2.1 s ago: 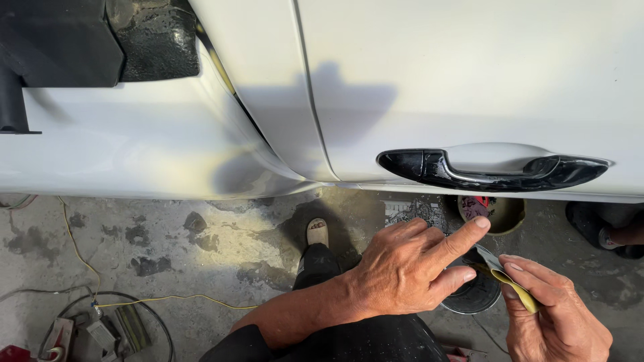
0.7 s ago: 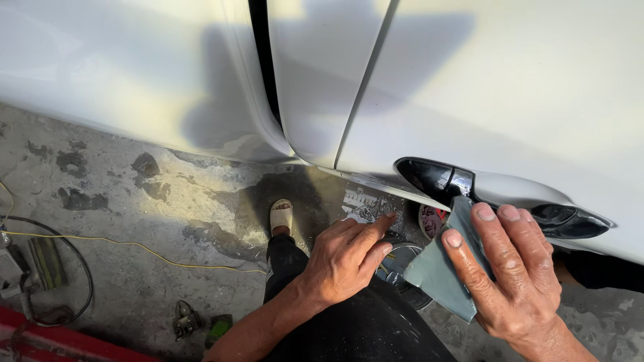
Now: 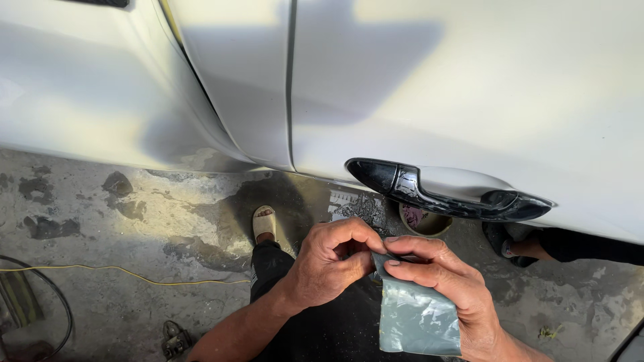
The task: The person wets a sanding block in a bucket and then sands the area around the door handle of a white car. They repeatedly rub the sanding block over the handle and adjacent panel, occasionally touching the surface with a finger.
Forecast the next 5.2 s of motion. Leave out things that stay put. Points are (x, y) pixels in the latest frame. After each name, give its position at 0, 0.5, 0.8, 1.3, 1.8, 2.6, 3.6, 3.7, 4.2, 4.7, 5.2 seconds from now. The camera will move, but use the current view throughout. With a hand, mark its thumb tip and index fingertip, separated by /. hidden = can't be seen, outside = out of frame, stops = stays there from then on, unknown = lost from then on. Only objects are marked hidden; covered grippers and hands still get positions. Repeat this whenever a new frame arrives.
folded gray and yellow sandpaper: (415, 310) (415, 274) (421, 226) (421, 272) (424, 267) (434, 278) (423, 206) (428, 212) (431, 201) (422, 193) (406, 198)
left hand: (372, 256)/(379, 248) (401, 232)/(394, 216) (366, 231)/(369, 224) (398, 252)/(395, 221) (389, 245)/(377, 234) (407, 271)/(407, 253) (356, 249)/(351, 216) (354, 247)/(349, 215) (358, 250)/(354, 222) stops
right hand: (402, 315)/(391, 268) (412, 266)/(415, 231) (451, 228)/(422, 201) (398, 270)/(418, 221) (406, 273)/(420, 245) (420, 279)/(427, 246) (461, 216)/(427, 190) (462, 211)/(427, 188) (467, 208)/(430, 177) (460, 197)/(418, 171) (441, 205)/(407, 181)

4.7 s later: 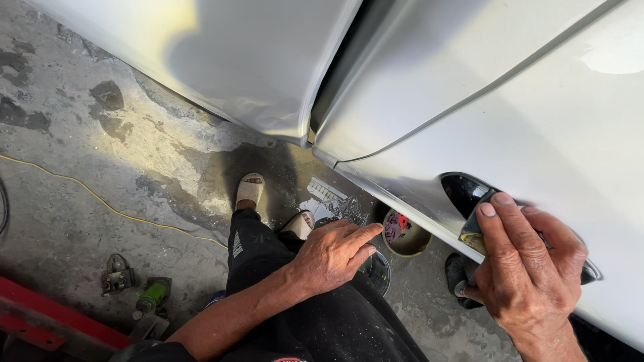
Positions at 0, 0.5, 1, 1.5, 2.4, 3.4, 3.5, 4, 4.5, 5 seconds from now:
folded gray and yellow sandpaper: (477, 224) (460, 224) (473, 231) (456, 221) (456, 221) (487, 227) (469, 217) (484, 226) (462, 217) (502, 239)
left hand: (374, 252)/(379, 226) (373, 249)/(379, 226) (376, 249)/(382, 226) (375, 249)/(381, 227) (379, 250)/(385, 229) (383, 252)/(389, 232) (383, 252)/(390, 233) (388, 253)/(395, 234) (391, 254)/(398, 235) (376, 249)/(381, 230)
right hand: (511, 240)/(487, 203) (490, 241)/(473, 208) (468, 244)/(470, 206) (487, 242)/(472, 208) (489, 237)/(470, 207) (510, 236)/(484, 201) (510, 238)/(480, 200) (503, 232)/(482, 199) (495, 232)/(469, 200) (532, 248)/(504, 217)

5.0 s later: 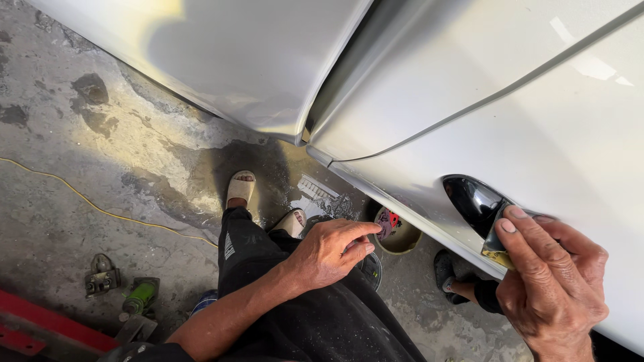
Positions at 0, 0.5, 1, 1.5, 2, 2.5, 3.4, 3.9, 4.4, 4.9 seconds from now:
folded gray and yellow sandpaper: (498, 239) (483, 224) (493, 224) (460, 222) (448, 208) (542, 284) (482, 316) (523, 277) (501, 242) (524, 244)
left hand: (372, 249)/(377, 230) (378, 254)/(385, 234) (379, 254)/(384, 235) (378, 255)/(385, 236) (385, 240)/(393, 218) (433, 218)/(484, 198) (453, 304)/(454, 289) (430, 240)/(486, 236) (424, 290)/(439, 266) (408, 287)/(415, 267)
right hand: (526, 248)/(501, 218) (520, 242)/(493, 208) (521, 239)/(488, 195) (497, 238)/(470, 201) (485, 236)/(462, 200) (547, 284)/(560, 282) (465, 311)/(478, 293) (510, 269)/(533, 265) (485, 239)/(515, 248) (501, 240)/(525, 247)

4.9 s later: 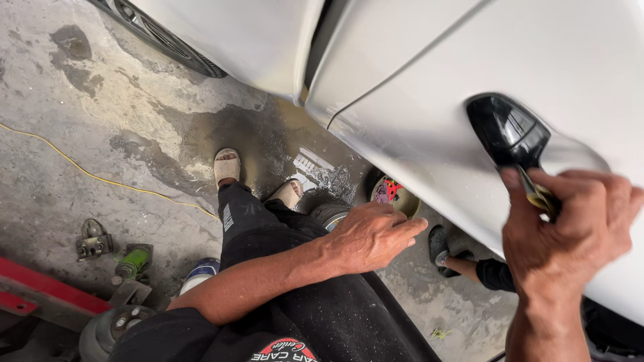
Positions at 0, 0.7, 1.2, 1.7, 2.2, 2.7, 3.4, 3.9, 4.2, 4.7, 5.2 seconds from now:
folded gray and yellow sandpaper: (537, 192) (548, 200) (530, 180) (532, 162) (531, 157) (549, 149) (548, 148) (562, 147) (551, 147) (584, 158) (574, 141)
left hand: (409, 243)/(417, 223) (409, 241)/(416, 223) (403, 237)/(407, 221) (401, 236)/(406, 220) (397, 232)/(401, 217) (387, 231)/(390, 218) (387, 229)/(392, 216) (381, 229)/(388, 217) (381, 228)/(387, 216) (381, 226)/(386, 217) (385, 230)/(390, 222)
right hand: (512, 190)/(538, 195) (514, 189)/(541, 195) (512, 190)/(537, 195) (515, 164)/(532, 168) (509, 145)/(527, 155) (521, 159)/(541, 166) (524, 140)/(538, 140) (531, 157)/(545, 157) (523, 155)/(541, 163) (553, 171)/(567, 172) (546, 156)/(556, 156)

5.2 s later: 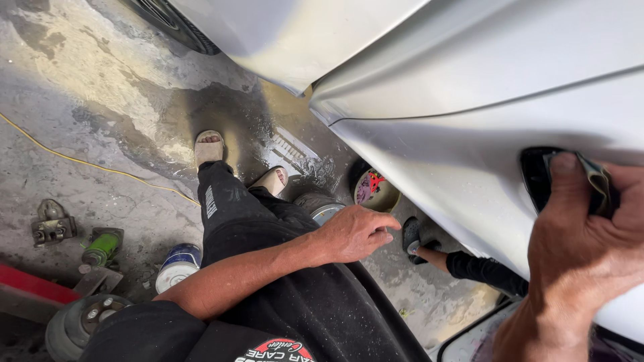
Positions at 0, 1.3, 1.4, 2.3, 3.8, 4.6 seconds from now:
folded gray and yellow sandpaper: (595, 183) (610, 239) (586, 222) (575, 198) (586, 250) (552, 219)
left hand: (391, 238)/(396, 229) (389, 228)/(392, 219) (390, 229)/(393, 220) (387, 227)/(391, 217) (387, 232)/(391, 223) (382, 233)/(386, 225)
right hand: (566, 193)/(574, 194) (576, 224)/(580, 214) (565, 225)/(584, 221) (550, 201)/(566, 201) (549, 237)/(577, 241) (532, 228)/(555, 232)

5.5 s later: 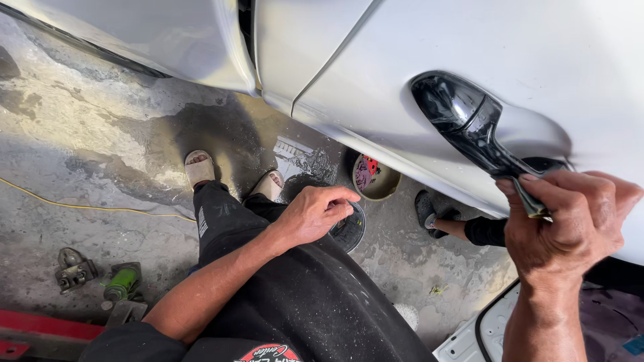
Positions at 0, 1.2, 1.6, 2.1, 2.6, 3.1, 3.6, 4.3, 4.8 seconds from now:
folded gray and yellow sandpaper: (528, 197) (539, 214) (486, 228) (453, 211) (496, 225) (530, 232) (514, 221) (500, 224) (487, 222)
left hand: (350, 209)/(355, 198) (386, 160)/(448, 149) (413, 177)/(484, 184) (291, 176)/(322, 151) (259, 166)/(281, 152) (257, 168)/(277, 152) (257, 173)/(274, 155) (268, 178)/(281, 163) (261, 179)/(274, 163)
right hand: (509, 195)/(528, 198) (508, 194)/(529, 209) (485, 219)/(486, 223) (462, 197)/(454, 202) (497, 200)/(493, 214) (526, 207)/(533, 214) (509, 214)/(525, 199) (505, 236)/(508, 203) (483, 243)/(493, 199)

